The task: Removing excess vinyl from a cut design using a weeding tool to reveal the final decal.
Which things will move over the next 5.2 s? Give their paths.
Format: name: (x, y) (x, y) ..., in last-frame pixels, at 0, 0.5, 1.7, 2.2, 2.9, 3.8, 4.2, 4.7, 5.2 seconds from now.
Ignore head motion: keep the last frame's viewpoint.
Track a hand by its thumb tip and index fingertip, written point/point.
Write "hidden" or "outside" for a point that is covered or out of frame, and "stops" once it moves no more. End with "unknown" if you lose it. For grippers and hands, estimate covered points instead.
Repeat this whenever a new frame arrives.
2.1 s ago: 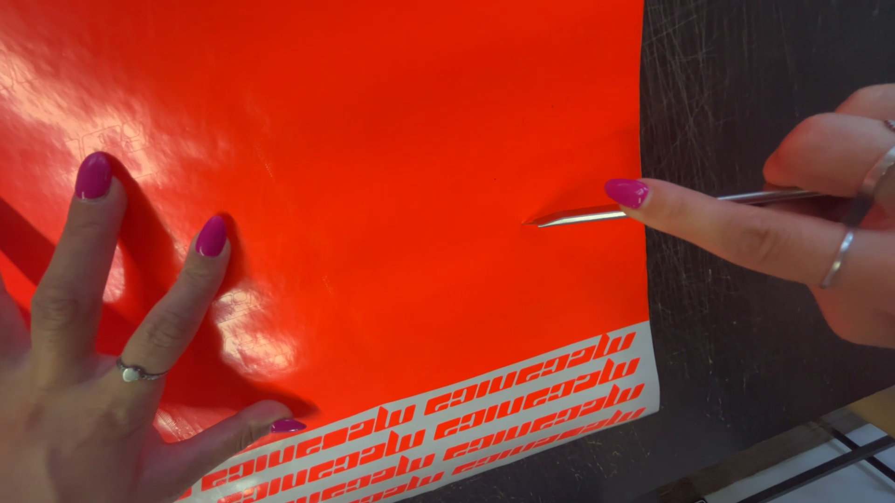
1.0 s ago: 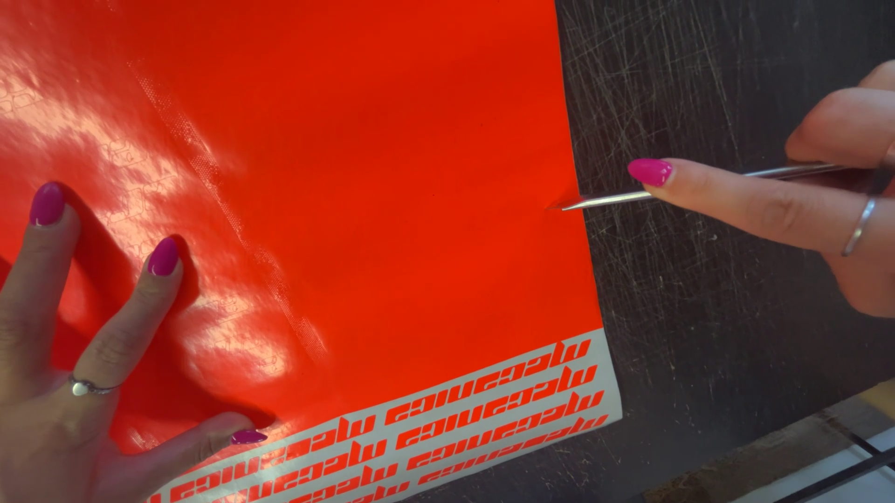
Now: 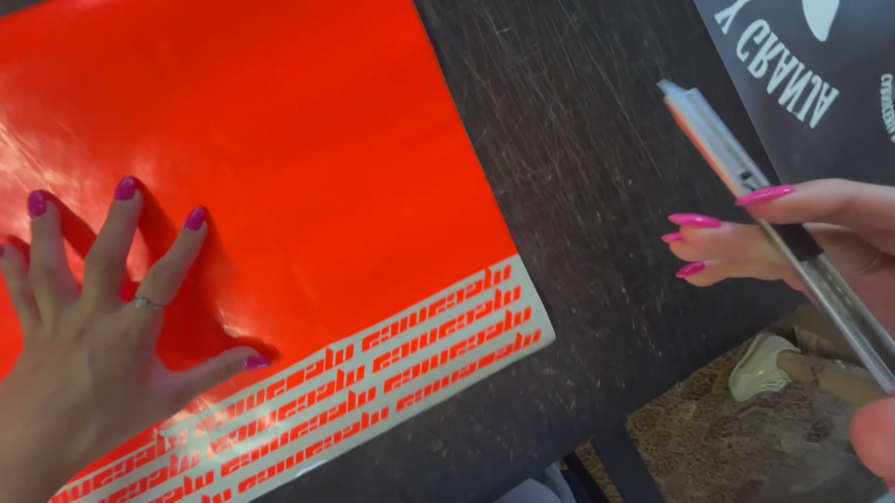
silver craft knife: (783, 231) (605, 162) (521, 99) (530, 91) (509, 106) (433, 336) (436, 335) (442, 366) (451, 357)
left hand: (257, 370)/(200, 220) (331, 388)/(317, 308) (419, 262)/(419, 209) (426, 254)/(424, 203) (420, 234)/(414, 170) (414, 157)/(418, 179) (415, 162)/(409, 186) (436, 214)/(443, 195) (435, 218)/(447, 207)
right hand: (847, 431)/(750, 203) (644, 131)/(573, 134) (501, 90)/(502, 87) (512, 80)/(513, 78) (492, 98)/(493, 92) (403, 283)/(407, 230) (412, 287)/(411, 232) (410, 324)/(414, 264) (418, 314)/(424, 259)

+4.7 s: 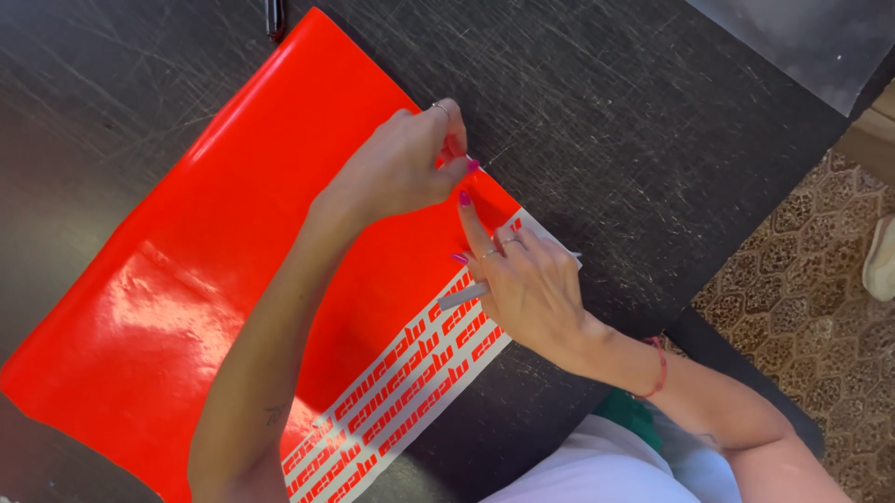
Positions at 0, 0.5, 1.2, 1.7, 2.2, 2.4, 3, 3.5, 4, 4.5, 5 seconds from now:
silver craft knife: (506, 282) (511, 275) (524, 301) (525, 289) (538, 305) (540, 302) (541, 303) (553, 316) (595, 249) (588, 243) (579, 255)
strip of excess red vinyl: (453, 151) (455, 165) (460, 172) (462, 176) (474, 187) (482, 193) (483, 203) (492, 210) (489, 217) (455, 217) (439, 221)
left hand: (462, 167)/(463, 153) (464, 175)/(470, 165) (481, 186)/(479, 166) (482, 194)/(486, 185) (485, 205)/(501, 160) (493, 206)/(510, 182) (505, 213)/(512, 204) (505, 221)/(532, 186) (505, 251)/(519, 237) (473, 263)/(484, 245) (460, 254)/(463, 233)
right hand: (472, 259)/(460, 213) (476, 250)/(466, 207) (484, 271)/(474, 224) (503, 266)/(483, 220) (510, 277)/(495, 231) (515, 272)/(502, 228) (522, 280)/(504, 235) (540, 302)/(505, 251) (572, 231)/(525, 210) (565, 237)/(518, 211) (552, 217)/(495, 226)

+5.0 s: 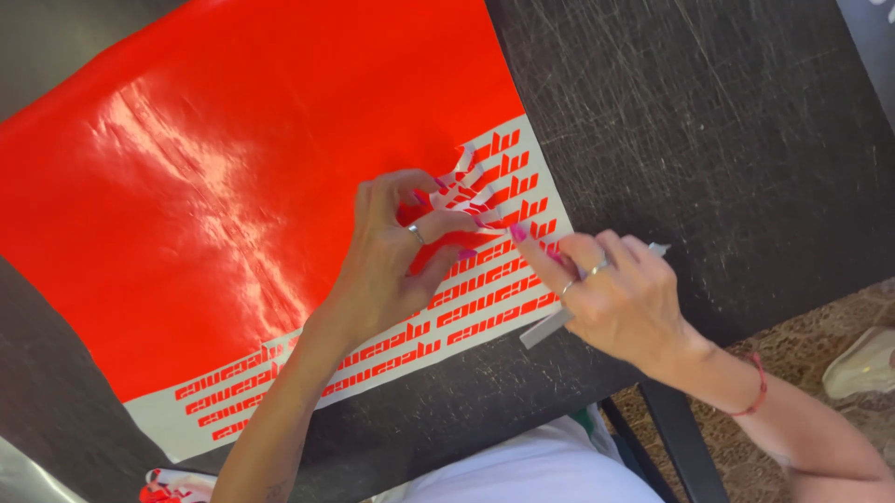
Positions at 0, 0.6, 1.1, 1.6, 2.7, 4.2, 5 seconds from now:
silver craft knife: (593, 296) (591, 282) (591, 278) (586, 259) (581, 266) (565, 240) (571, 258)
strip of excess red vinyl: (456, 198) (472, 191) (464, 196) (468, 185) (458, 187) (445, 179) (428, 226)
left hand: (465, 242)/(478, 223) (474, 213)/(493, 203) (472, 225)/(473, 199) (470, 215)/(468, 202) (468, 222)/(451, 208) (451, 180)/(448, 159) (450, 229)/(445, 190)
right hand: (581, 241)/(516, 227) (583, 245)/(513, 228) (573, 241)/(515, 223) (557, 220)/(501, 202) (558, 231)/(505, 204) (558, 217)/(494, 176) (555, 230)/(488, 195)

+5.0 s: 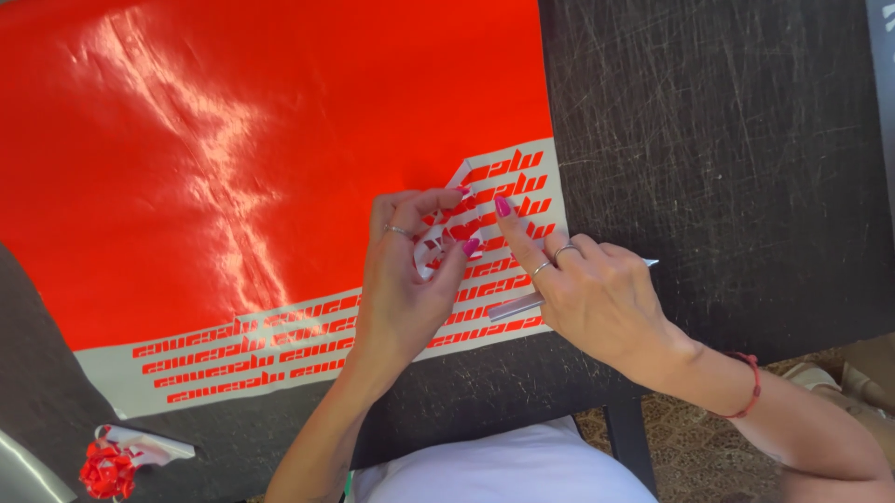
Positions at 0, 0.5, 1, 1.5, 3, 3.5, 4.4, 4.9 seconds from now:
silver craft knife: (573, 288) (575, 306) (573, 305) (573, 303) (536, 330) (536, 328) (551, 323) (546, 301)
strip of excess red vinyl: (438, 235) (447, 228) (452, 226) (450, 220) stops
right hand: (561, 255)/(503, 211) (524, 269)/(495, 258) (521, 273)/(498, 252) (519, 268)/(493, 256) (508, 308)/(520, 305) (510, 303)/(518, 303) (522, 298)/(531, 294) (522, 272)/(528, 269)

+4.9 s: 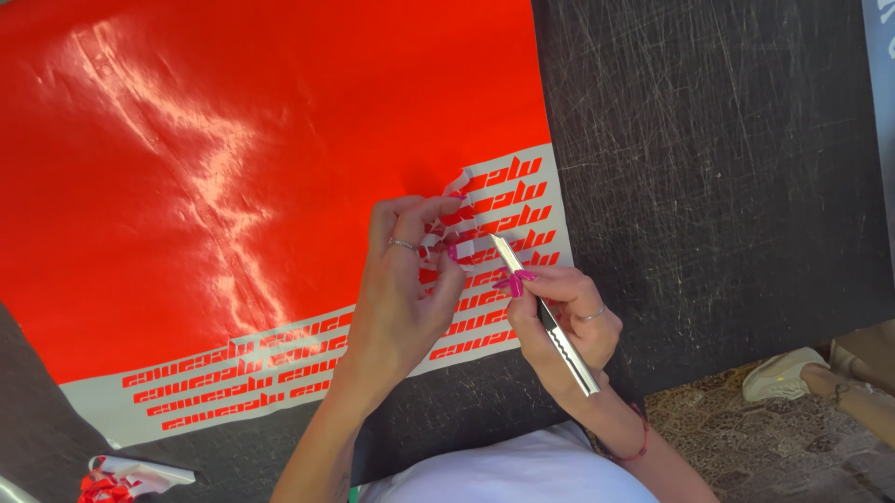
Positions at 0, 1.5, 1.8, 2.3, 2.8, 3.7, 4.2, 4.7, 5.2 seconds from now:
silver craft knife: (544, 314) (540, 309) (538, 310) (539, 314) (537, 314) (552, 311) (542, 288) stops
right hand: (518, 285)/(524, 282) (515, 282)/(523, 278) (503, 287)/(522, 279) (512, 288)/(524, 289) (505, 285)/(517, 284) (519, 286)/(528, 279) (508, 259)/(519, 253) stops

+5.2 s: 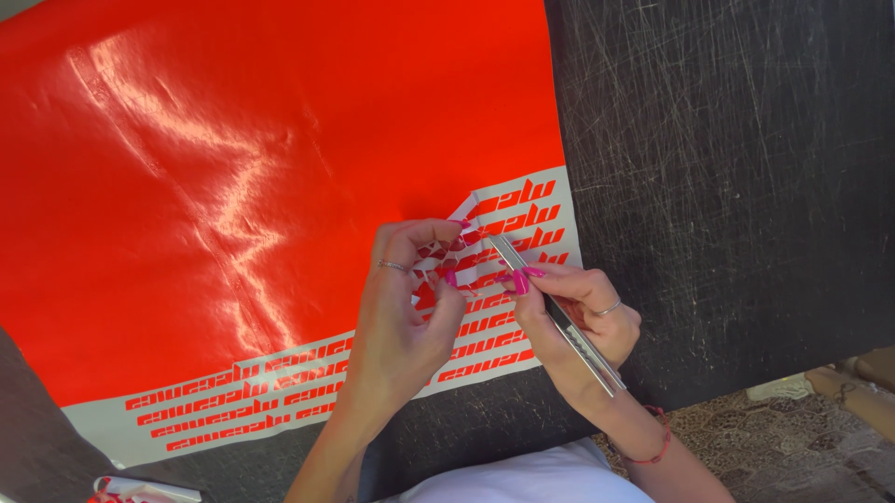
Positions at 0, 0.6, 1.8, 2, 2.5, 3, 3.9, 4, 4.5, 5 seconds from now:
silver craft knife: (555, 313) (553, 316) (565, 315) (578, 298) (550, 293) (551, 289) (546, 286) (546, 286) (547, 288) (552, 291)
strip of excess red vinyl: (442, 260) (441, 257) (432, 257) (437, 241) (431, 231) stops
left hand: (445, 282)/(461, 236) (442, 281)/(458, 234) (463, 260)/(444, 233) (458, 242)/(451, 219) (450, 225)/(443, 199) (451, 221)/(445, 211) stops
right hand: (520, 282)/(533, 279) (523, 284)/(533, 286) (529, 281)/(540, 280) (532, 273)/(543, 264) (510, 261)/(524, 259) stops

